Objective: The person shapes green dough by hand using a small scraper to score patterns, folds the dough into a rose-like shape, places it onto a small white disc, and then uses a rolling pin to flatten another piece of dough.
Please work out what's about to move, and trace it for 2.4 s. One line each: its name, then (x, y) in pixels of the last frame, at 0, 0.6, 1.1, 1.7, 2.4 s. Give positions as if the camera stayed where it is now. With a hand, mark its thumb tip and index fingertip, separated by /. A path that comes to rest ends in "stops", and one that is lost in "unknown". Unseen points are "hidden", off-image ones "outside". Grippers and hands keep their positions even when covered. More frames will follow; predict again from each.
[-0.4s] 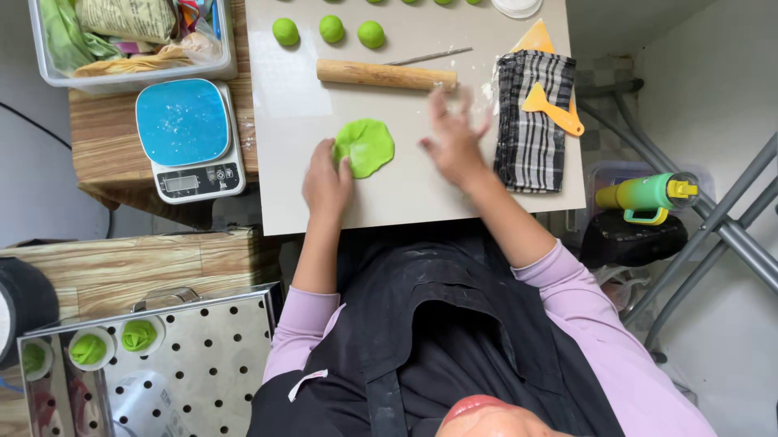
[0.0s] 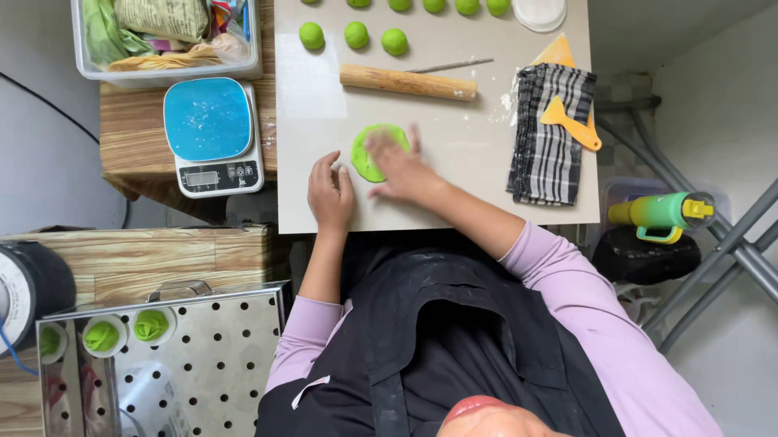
right hand: (368, 196)/(366, 142) (362, 219)/(345, 166) (454, 136)/(477, 97) (358, 178)/(366, 129) (371, 229)/(359, 181)

